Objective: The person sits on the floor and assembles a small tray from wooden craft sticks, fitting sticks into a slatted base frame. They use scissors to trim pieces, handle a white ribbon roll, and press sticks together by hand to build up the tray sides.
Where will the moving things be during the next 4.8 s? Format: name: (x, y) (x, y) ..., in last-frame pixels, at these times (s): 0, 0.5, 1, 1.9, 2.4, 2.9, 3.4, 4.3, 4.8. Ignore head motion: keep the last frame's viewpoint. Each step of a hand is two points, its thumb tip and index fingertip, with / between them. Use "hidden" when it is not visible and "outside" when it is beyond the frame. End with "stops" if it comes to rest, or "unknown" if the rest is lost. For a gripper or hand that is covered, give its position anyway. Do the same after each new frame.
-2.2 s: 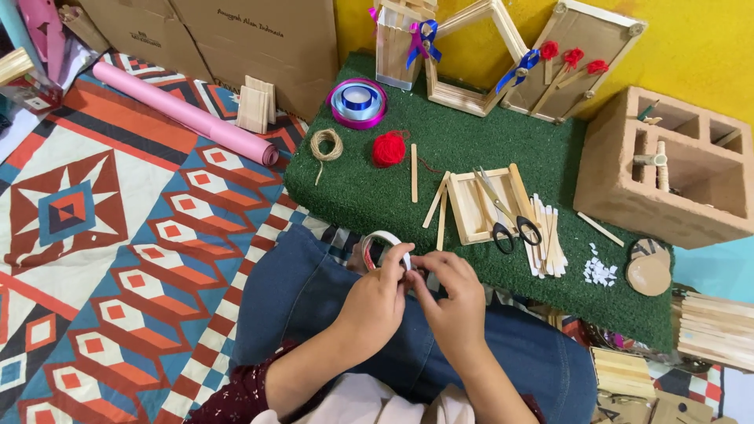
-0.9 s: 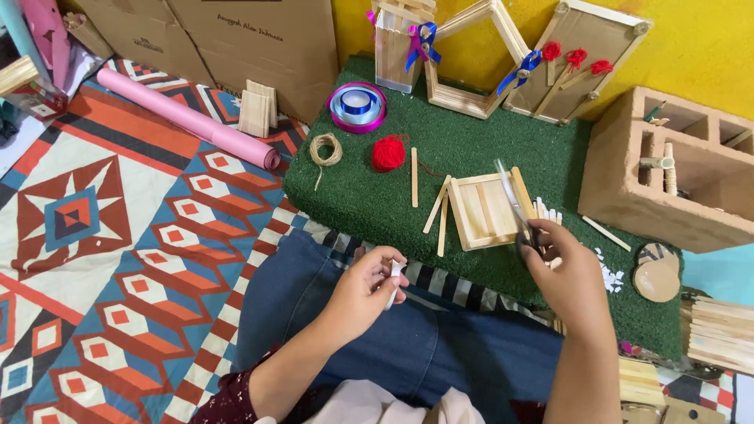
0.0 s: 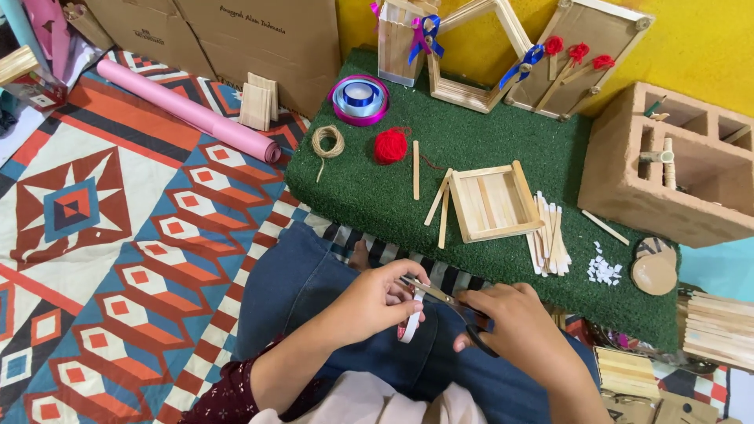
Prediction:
white tape roll: (410, 319) (411, 324) (410, 326) (408, 303) (413, 306) (401, 298) (408, 278) (411, 266) (413, 264)
black-handled scissors: (450, 303) (451, 309) (454, 312) (503, 209) stops
wooden craft stick: (443, 218) (443, 218) (443, 218) (443, 218) (443, 218) (442, 221) (403, 266) (405, 288) (408, 288)
left hand: (413, 310)/(423, 288) (414, 316)/(428, 292) (416, 320)/(429, 300) (411, 294)/(417, 258) (419, 299)/(419, 251) (409, 281)/(414, 263) (417, 277)/(424, 269) (428, 296)/(431, 289) (431, 294)/(434, 287)
right hand: (456, 354)/(460, 305) (460, 359)/(462, 315) (469, 345)/(466, 316) (503, 235)/(519, 211) (423, 263)/(424, 262) (438, 246)/(434, 241) (454, 304)/(455, 301) (437, 306)/(440, 307) (441, 306)/(445, 306)

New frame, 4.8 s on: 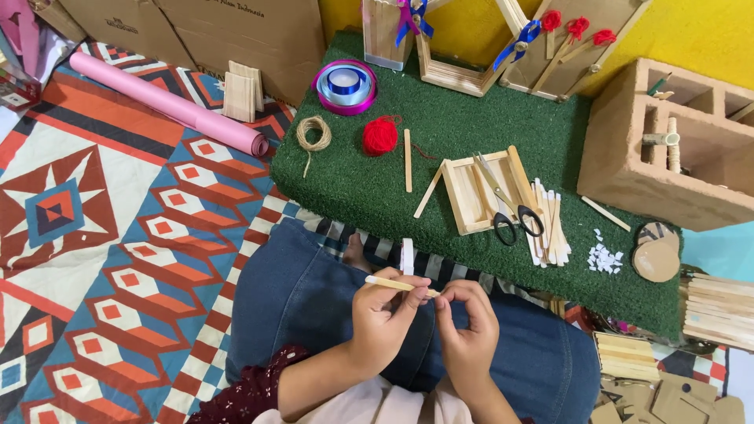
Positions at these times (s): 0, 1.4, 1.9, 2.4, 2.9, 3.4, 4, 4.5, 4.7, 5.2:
white tape roll: (406, 260) (410, 272) (419, 265) (418, 276) (433, 277) (431, 283) (415, 299) (409, 296) (409, 302) (414, 307)
black-handled scissors: (504, 201) (504, 201) (504, 201) (504, 201) (504, 201) (504, 201) (505, 205) (459, 305) (456, 311) (455, 314)
wooden craft stick: (402, 286) (404, 312) (405, 283) (564, 231) hidden hidden hidden hidden hidden hidden
left hand: (426, 292)/(428, 284) (432, 310)/(437, 302) (428, 295)/(432, 284) (421, 294)/(423, 257) (433, 298)/(440, 267) (430, 303)/(439, 295) (415, 299)/(429, 272) (408, 299)/(421, 266) (405, 304)/(424, 280) (411, 315)/(428, 296)
right hand: (437, 303)/(440, 302) (436, 308)/(442, 307) (442, 309)/(452, 290) (573, 263)/(580, 254) (494, 288)/(496, 274) (449, 293)/(459, 266) (520, 241)/(521, 206) (451, 358)/(463, 308) (453, 365)/(463, 311) (476, 351)/(464, 319)

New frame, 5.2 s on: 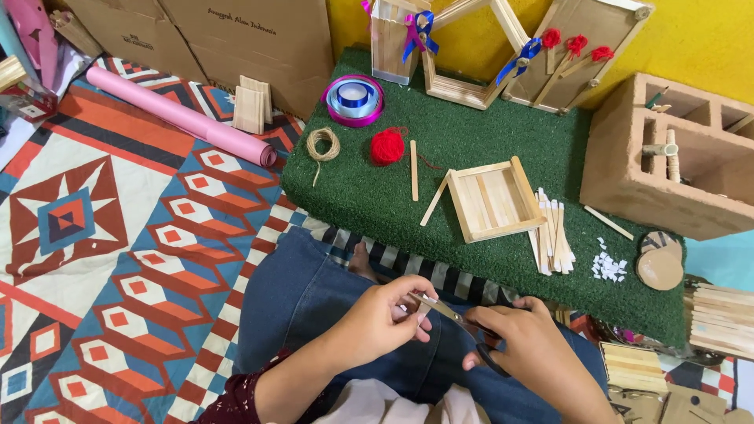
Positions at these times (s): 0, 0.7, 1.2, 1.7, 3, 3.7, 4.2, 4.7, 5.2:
white tape roll: (419, 313) (422, 320) (411, 311) (406, 297) (395, 292) (409, 315) (410, 313) (414, 313) (414, 296)
black-handled scissors: (459, 322) (462, 328) (486, 288) (500, 203) stops
wooden craft stick: (435, 199) (435, 199) (435, 199) (435, 199) (407, 268) (418, 333) (420, 333) (428, 331) (430, 308)
left hand: (417, 322)/(433, 302) (417, 328)/(437, 308) (402, 320)/(421, 286) (406, 295)/(416, 267) (394, 263)/(408, 256) (426, 333)/(437, 306) (428, 332)/(438, 304) (427, 339)/(446, 315) (432, 308)/(434, 286)
right hand: (481, 359)/(469, 327) (467, 376)/(473, 338) (501, 328)/(501, 284) (509, 231)/(517, 221) (400, 325)/(396, 311) (453, 308)/(455, 300) (451, 303)/(453, 296) (455, 310)/(484, 306) (435, 334)/(440, 310)

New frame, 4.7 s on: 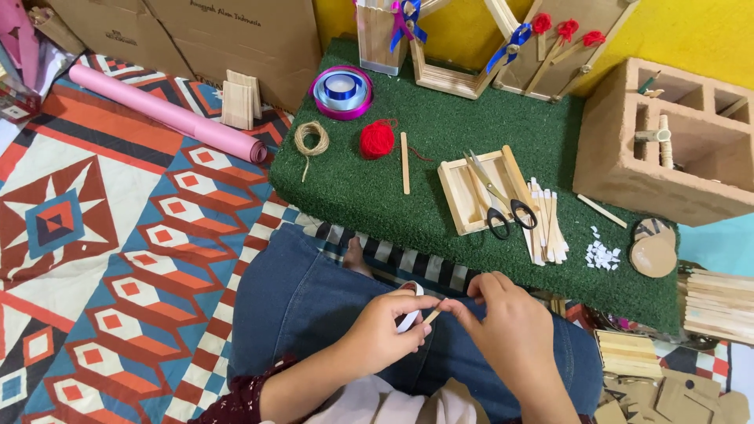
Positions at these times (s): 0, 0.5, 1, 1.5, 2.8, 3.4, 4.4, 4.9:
white tape roll: (408, 307) (407, 290) (408, 274) (419, 276) (424, 276) (404, 265) (388, 299) (388, 300)
wooden craft stick: (422, 325) (424, 302) (562, 239) hidden hidden hidden hidden hidden
left hand: (421, 333)/(440, 308) (426, 302)/(428, 279) (416, 296)/(420, 265) (426, 312)/(436, 255) (431, 307)/(415, 255) (420, 308)/(421, 265) (391, 297)/(400, 276) (389, 297)/(403, 274)
right hand: (449, 303)/(478, 299) (430, 327)/(435, 303) (561, 269)/(565, 267) (454, 296)/(455, 281) (440, 312)/(450, 293) (420, 298)/(431, 277) (504, 227)/(517, 215) (520, 230)/(521, 200)

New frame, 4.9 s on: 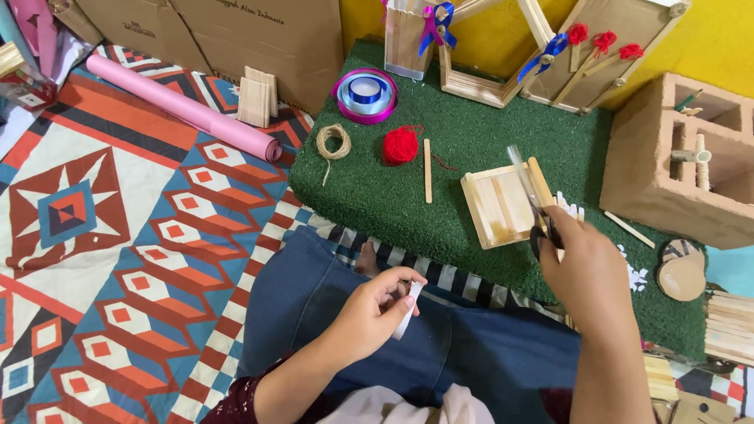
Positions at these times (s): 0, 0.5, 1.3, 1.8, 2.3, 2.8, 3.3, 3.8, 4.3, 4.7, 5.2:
white tape roll: (406, 310) (411, 317) (421, 333) (415, 342) (411, 336) (403, 312) (412, 309) (407, 313) (376, 287) (376, 269) (424, 321)
black-handled scissors: (533, 204) (467, 332) (469, 332) (466, 340) (478, 321) (518, 205) stops
wooden craft stick: (428, 171) (428, 171) (428, 171) (428, 171) (428, 171) (428, 171) (428, 171) (428, 171) (426, 164) (391, 267) (430, 344)
left hand: (408, 306)/(423, 284) (416, 312)/(431, 290) (430, 328)/(441, 312) (423, 337)/(440, 323) (413, 335)/(435, 307) (407, 302)/(416, 264) (413, 297)/(422, 259) (407, 302)/(405, 248) (381, 275)/(389, 244) (392, 267)/(391, 242) (437, 334)/(459, 314)
right hand: (545, 244)/(547, 213) (464, 385)/(468, 339) (472, 384)/(469, 340) (469, 383)/(479, 346) (489, 366)/(492, 315) (524, 232)/(543, 225) (433, 272)/(431, 249) (412, 257)/(414, 255) (429, 196)/(433, 181) (411, 321)/(406, 300) (491, 321)/(488, 312)

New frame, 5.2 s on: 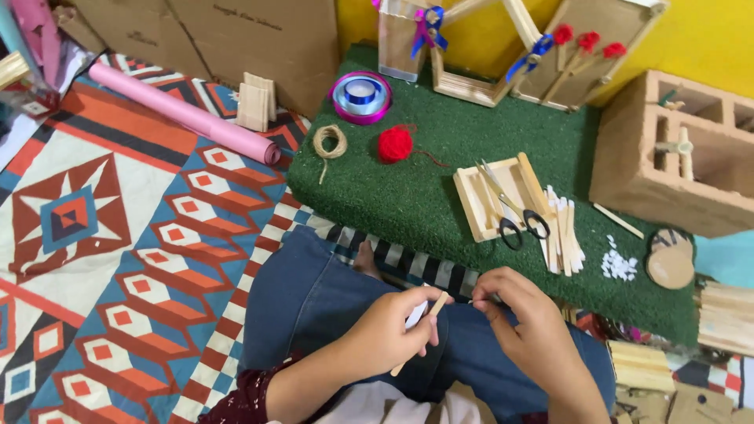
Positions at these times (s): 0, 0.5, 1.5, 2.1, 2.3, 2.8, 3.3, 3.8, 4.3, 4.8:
white tape roll: (416, 313) (430, 323) (431, 322) (426, 303) (431, 304) (399, 271) (405, 272) (397, 266) (415, 280) (412, 293)
wooden craft stick: (421, 333) (448, 334) (449, 328) (451, 333) (448, 324) (431, 281) (448, 202) stops
left hand: (428, 325)/(450, 305) (441, 344)/(451, 339) (447, 336)/(451, 334) (443, 336)/(458, 336) (452, 322)/(459, 328) (412, 279)/(418, 241) (415, 295)/(410, 248) (414, 299)/(417, 252) (417, 292)/(427, 270) (414, 291)/(425, 271)
right hand: (480, 311)/(477, 302) (471, 330)/(467, 319) (462, 329)/(456, 317) (460, 335)/(483, 307) (481, 307)/(488, 297) (435, 319)/(433, 310) (452, 247)/(448, 228) (423, 290)/(426, 277) (524, 237)/(539, 222) (523, 253)/(524, 223)

